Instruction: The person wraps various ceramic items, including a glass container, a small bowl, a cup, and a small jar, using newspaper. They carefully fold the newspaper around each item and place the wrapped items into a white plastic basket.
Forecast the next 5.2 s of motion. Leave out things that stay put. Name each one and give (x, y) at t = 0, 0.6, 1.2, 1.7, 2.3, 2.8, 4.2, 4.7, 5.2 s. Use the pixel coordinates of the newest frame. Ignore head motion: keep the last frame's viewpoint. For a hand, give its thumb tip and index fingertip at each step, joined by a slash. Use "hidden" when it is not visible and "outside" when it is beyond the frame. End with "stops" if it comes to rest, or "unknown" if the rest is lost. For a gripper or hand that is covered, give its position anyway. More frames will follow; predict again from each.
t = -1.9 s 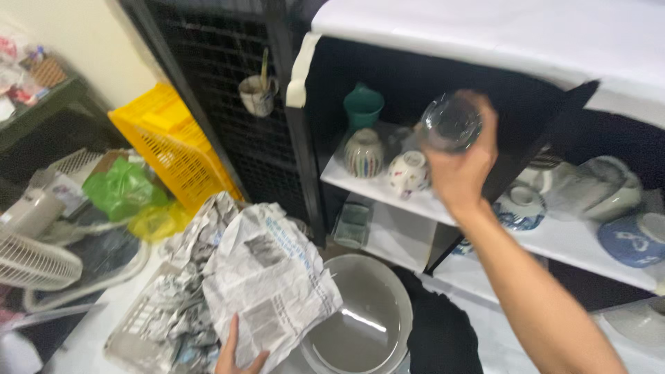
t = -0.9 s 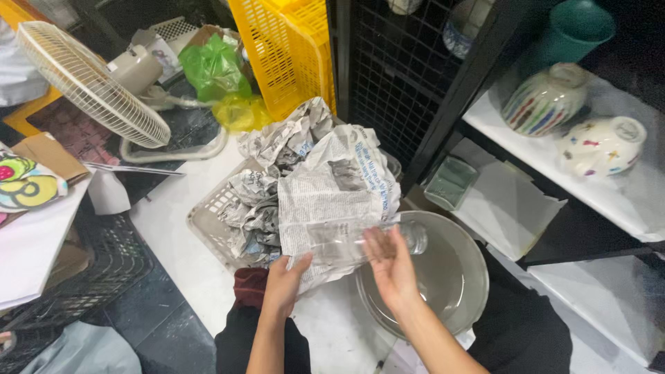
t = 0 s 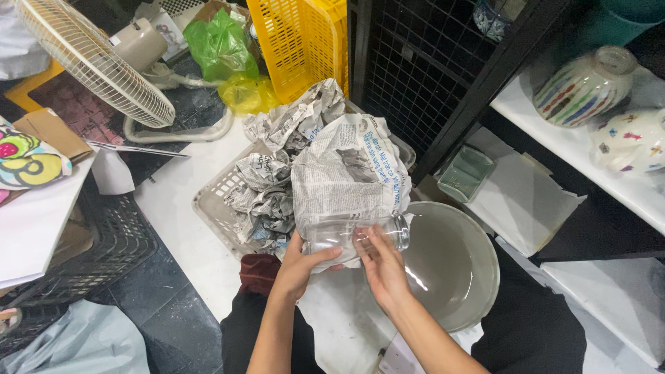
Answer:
newspaper sheet with blue headline: (348, 189) (354, 192) (353, 199) (351, 198) (355, 199) (358, 202) (354, 193) stops
left hand: (337, 252)/(324, 222) (323, 249)/(324, 219) (324, 247)/(319, 222) (327, 252)/(321, 225) (303, 228)/(320, 234) (309, 229)/(325, 233) (328, 258)/(331, 253) (314, 252)/(322, 257) (306, 251)/(315, 264)
right hand: (373, 234)/(370, 226) (450, 218)/(431, 217) (417, 222)/(409, 218) (394, 242)/(398, 213) (410, 228)/(391, 225) (393, 240)/(393, 221) (398, 222)/(385, 222) (412, 214)/(385, 213) (384, 252)/(388, 219)

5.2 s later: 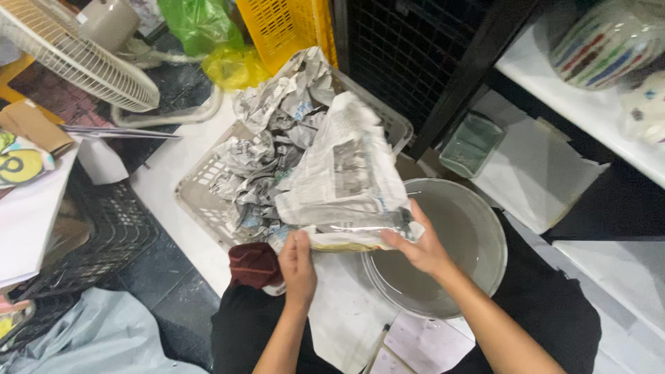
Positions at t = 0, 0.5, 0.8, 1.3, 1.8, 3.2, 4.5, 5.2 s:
newspaper sheet with blue headline: (348, 177) (345, 178) (351, 181) (350, 179) (355, 182) (364, 185) (369, 205) (369, 217)
left hand: (300, 235)/(311, 247) (306, 235)/(285, 226) (310, 237)/(295, 225) (312, 236)/(299, 219) (313, 230)/(329, 221) (327, 227)/(299, 194) (321, 217)/(312, 196) (320, 240)/(322, 210)
right hand: (382, 232)/(387, 197) (389, 223)/(393, 212) (393, 224)/(395, 211) (395, 223)/(396, 208) (399, 219)/(398, 210) (411, 213)/(400, 205) (400, 243)/(392, 207) (410, 232)/(402, 205)

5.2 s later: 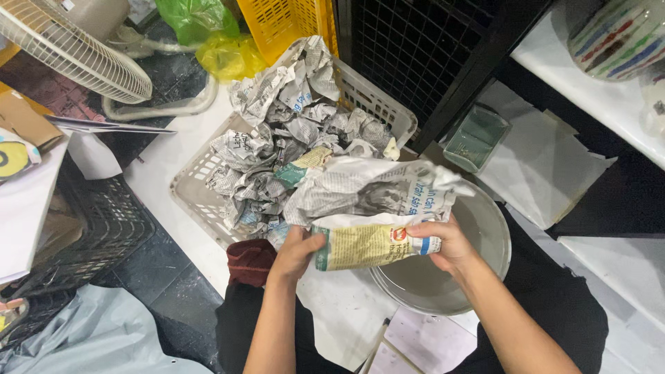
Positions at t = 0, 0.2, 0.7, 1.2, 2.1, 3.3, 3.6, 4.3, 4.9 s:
newspaper sheet with blue headline: (372, 213) (372, 227) (377, 223) (390, 199) (387, 199) (391, 223) (388, 228) (397, 245) (393, 232)
left hand: (321, 237)/(323, 206) (334, 244)/(336, 210) (347, 243)/(346, 212) (348, 235)/(349, 222) (315, 217)/(339, 214) (335, 249)/(333, 209) (358, 252)/(361, 237) (376, 291)/(375, 251) (368, 280)/(369, 232)
right hand: (414, 229)/(406, 201) (411, 228)/(399, 209) (413, 220)/(400, 215) (424, 212)/(412, 204) (419, 211)/(406, 203) (419, 220)/(407, 217) (416, 222)/(404, 219) (423, 222)/(412, 220) (430, 216)/(423, 212)

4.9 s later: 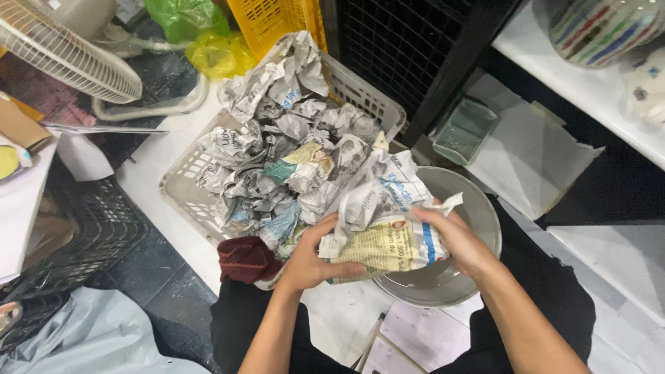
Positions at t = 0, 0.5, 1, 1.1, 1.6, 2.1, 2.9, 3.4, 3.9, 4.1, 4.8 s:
newspaper sheet with blue headline: (384, 226) (388, 229) (378, 213) (376, 212) (376, 227) (376, 238) (381, 249) (381, 239) (386, 248) stops
left hand: (360, 273)/(359, 226) (346, 274)/(351, 231) (345, 250)/(347, 212) (339, 249)/(344, 211) (340, 252)/(342, 219) (343, 247)/(350, 230) (362, 284)/(370, 239) (354, 277)/(357, 228) (346, 274)/(356, 234) (359, 269)/(360, 228) (383, 304)/(379, 222)
right hand: (420, 210)/(414, 207) (438, 218)/(428, 210) (445, 212)/(437, 189) (419, 238)/(430, 192) (405, 270)/(425, 221) (411, 241)/(421, 211) (416, 224)/(413, 216) (419, 234)/(411, 202) (425, 262)/(412, 208) (424, 248)/(420, 206) (404, 238)/(401, 207)

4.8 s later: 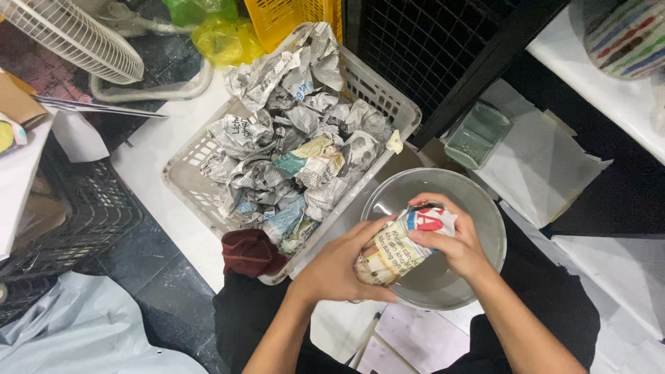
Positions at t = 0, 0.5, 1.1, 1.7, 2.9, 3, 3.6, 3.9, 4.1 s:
newspaper sheet with blue headline: (400, 244) (397, 259) (398, 250) (326, 192) (297, 176) stops
left hand: (393, 301)/(392, 218) (402, 294)/(400, 231) (393, 276)/(395, 241) (323, 234)/(317, 178) (307, 212)/(281, 169) (308, 207)/(285, 168) (301, 202)/(284, 163) stops
right hand: (415, 235)/(414, 205) (416, 210)/(402, 197) (419, 195)/(412, 195) (356, 152)/(347, 141) (301, 159)/(301, 147) (305, 157)/(310, 148) (307, 162)/(309, 147) stops

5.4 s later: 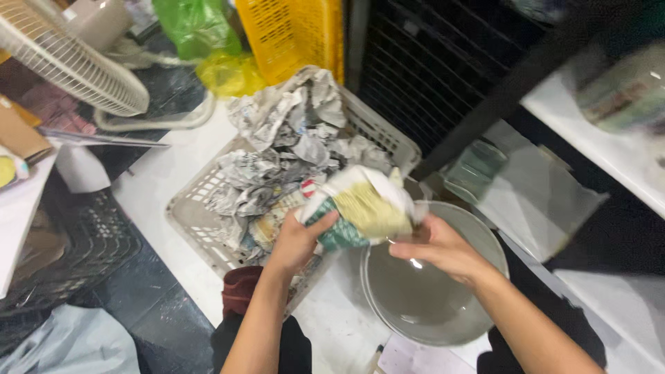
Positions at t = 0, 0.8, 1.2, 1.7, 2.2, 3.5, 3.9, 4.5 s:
newspaper sheet with teal and yellow panels: (359, 210) (447, 253) (443, 262) (446, 230) (496, 266) (552, 316) (451, 216) (359, 195)
small blue and white patterned bowl: hidden outside outside outside outside outside (534, 292) (400, 252)
left hand: (335, 215)/(339, 204) (384, 224)/(413, 217) (435, 310)/(429, 283) (336, 268)/(375, 241) (522, 337)/(524, 289) outside/(576, 341) (452, 295)/(455, 294) (372, 245)/(375, 221)
right hand: (395, 249)/(393, 215) (541, 274)/(551, 291) (540, 286)/(559, 309) (572, 273)/(567, 258) (619, 371)/outside outside (506, 324)/(573, 278) (386, 288)/(406, 235)

